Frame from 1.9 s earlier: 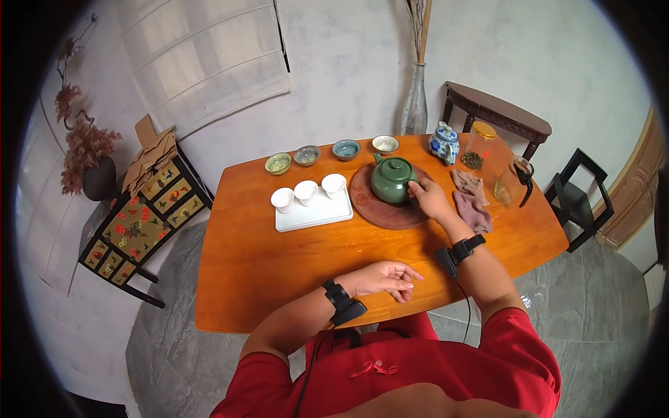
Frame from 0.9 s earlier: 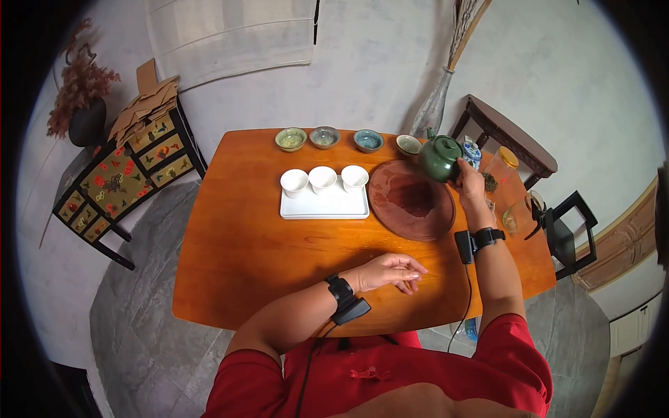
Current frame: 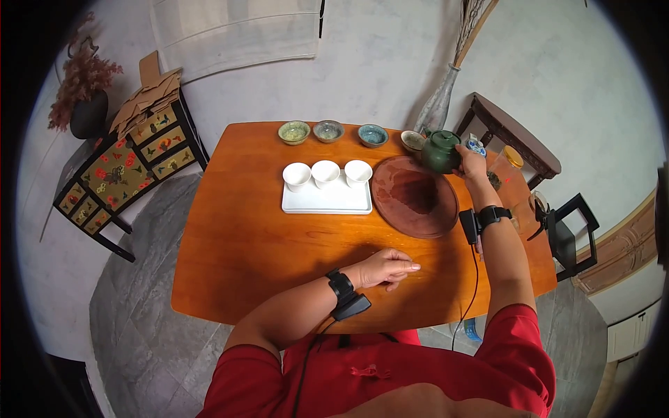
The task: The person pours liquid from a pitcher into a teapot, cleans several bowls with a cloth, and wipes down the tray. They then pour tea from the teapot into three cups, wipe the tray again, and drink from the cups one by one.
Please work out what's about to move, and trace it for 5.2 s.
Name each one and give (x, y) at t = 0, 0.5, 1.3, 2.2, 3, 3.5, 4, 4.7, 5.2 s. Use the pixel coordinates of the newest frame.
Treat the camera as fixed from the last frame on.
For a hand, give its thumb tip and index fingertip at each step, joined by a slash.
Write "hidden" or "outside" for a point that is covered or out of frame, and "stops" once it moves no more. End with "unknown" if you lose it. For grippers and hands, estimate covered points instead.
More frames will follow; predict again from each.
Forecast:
green ceramic teapot: (441, 152) (442, 156) (445, 148) (412, 139) (405, 139) (382, 129) (362, 130) (330, 122) (322, 123)
right hand: (457, 144)/(458, 154) (457, 147)/(458, 156) (459, 139)/(461, 147) (429, 130)/(432, 142) (419, 127)/(420, 139) (401, 119)/(402, 133) (373, 115)/(378, 128) (345, 106)/(348, 119) (339, 110)/(341, 122)

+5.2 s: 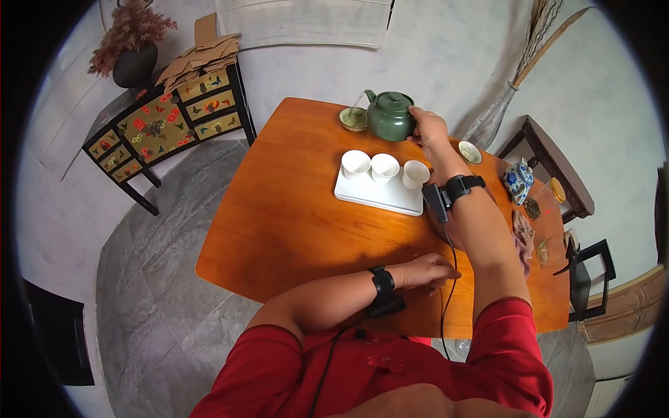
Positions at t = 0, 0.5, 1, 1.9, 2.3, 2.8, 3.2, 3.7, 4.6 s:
green ceramic teapot: (391, 116) (460, 151) (461, 199) (449, 180) (431, 182) (435, 180) (420, 172) (409, 173) (434, 165)
right hand: (410, 107)/(410, 120) (490, 147)/(490, 162) (488, 191)/(492, 207) (479, 175)/(479, 192) (456, 170)/(454, 183) (461, 168)/(465, 186) (451, 163)/(456, 182) (432, 161)/(435, 178) (469, 165)/(466, 180)

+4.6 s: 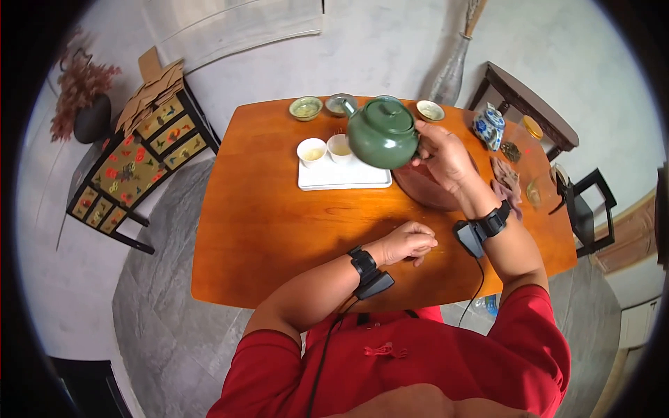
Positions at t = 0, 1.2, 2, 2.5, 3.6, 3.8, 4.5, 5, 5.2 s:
green ceramic teapot: (383, 133) (442, 153) stops
left hand: (435, 241)/(417, 248) (433, 239)/(416, 247) (434, 235)/(415, 245) (431, 231)/(413, 243) (436, 258)/(423, 252) (442, 260)/(450, 235) (417, 213)/(427, 202) (444, 261)/(450, 259) (411, 214)/(412, 228)
right hand: (418, 122)/(420, 139) (469, 155)/(465, 167) (467, 160)/(460, 175) (487, 160)/(485, 173) (417, 292)/(401, 295) (413, 276)/(400, 279) (430, 217)/(428, 225) (466, 174)/(467, 194) (499, 172)/(501, 173)

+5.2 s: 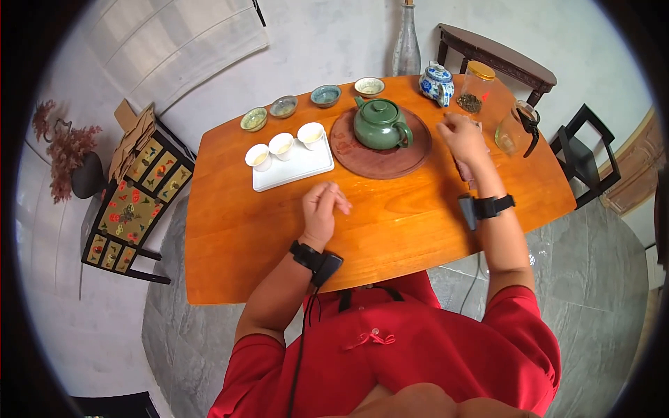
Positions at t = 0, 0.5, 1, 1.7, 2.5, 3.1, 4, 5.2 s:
purple cloth: (464, 172) (456, 185) (437, 222) (440, 210) (440, 210) (440, 210) (436, 176) (401, 140)
crumpled tan cloth: (477, 129) (477, 129) (477, 129) (437, 152) (412, 121) (433, 118) (433, 133) (433, 133)
left hand: (338, 188)/(344, 201) (319, 178)/(312, 198) (328, 180)/(318, 199) (331, 178)/(320, 197) stops
right hand: (440, 123)/(446, 125) (460, 174)/(463, 167) (448, 213)/(443, 207) (440, 163)/(441, 146) (417, 132)/(417, 121) (440, 122)/(443, 118) (432, 176)/(433, 167) (393, 128)/(402, 120)

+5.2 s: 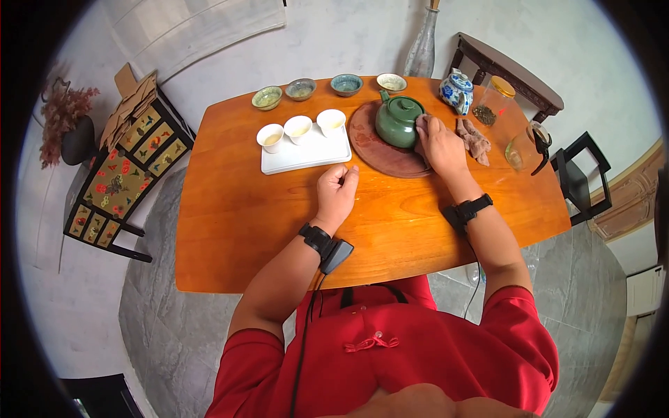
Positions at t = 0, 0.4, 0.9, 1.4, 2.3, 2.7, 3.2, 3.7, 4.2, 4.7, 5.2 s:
purple cloth: (422, 141) (423, 139) (415, 117) (376, 131) (452, 146) (394, 192) (426, 218) (386, 251) (295, 188) (197, 229) (272, 194)
left hand: (356, 168)/(344, 186) (357, 168)/(346, 187) (361, 170)/(350, 187) (359, 169)/(347, 187) (359, 169)/(347, 187) (356, 167)/(346, 185) (356, 167)/(345, 185) (358, 169)/(350, 186) (377, 192)/(375, 178) (378, 187)/(372, 192) (373, 185)/(366, 185)
right hand: (420, 128)/(429, 122) (419, 133)/(433, 126) (429, 123)/(423, 111) (389, 131)/(387, 128) (463, 153)/(453, 143) (410, 195)/(391, 178) (443, 228)/(424, 213) (406, 256)/(396, 246) (294, 188)/(292, 179) (203, 237)/(202, 238) (267, 193)/(265, 192)

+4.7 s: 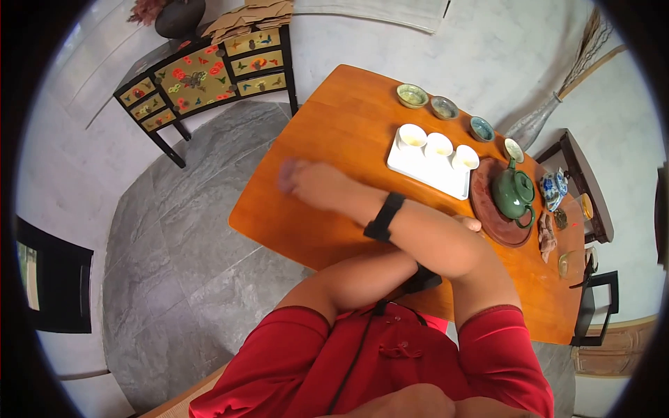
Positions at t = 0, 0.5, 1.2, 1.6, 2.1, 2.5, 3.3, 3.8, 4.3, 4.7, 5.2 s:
purple cloth: (287, 176) (390, 190) (495, 237) (497, 231) (500, 234) (477, 256) (491, 236) (497, 235) (490, 244) (479, 259) (487, 227)
left hand: (482, 240)/(474, 240) (478, 235)/(471, 232) (489, 236)/(493, 220) (484, 229)/(486, 217) (479, 235)/(482, 224) (481, 225)/(488, 223) (483, 223)/(488, 212) (483, 235)/(487, 223) (473, 237)/(478, 229) (473, 255)/(479, 244) (468, 216)/(467, 205)
right hand: (298, 190)/(294, 190) (400, 192)/(394, 188) (509, 223)/(499, 224) (504, 234)/(506, 220) (522, 220)/(509, 228) (492, 256)/(490, 242) (503, 238)/(502, 234) (515, 235)/(521, 223) (504, 254)/(505, 247) (491, 257)/(490, 251) (507, 234)/(509, 228)

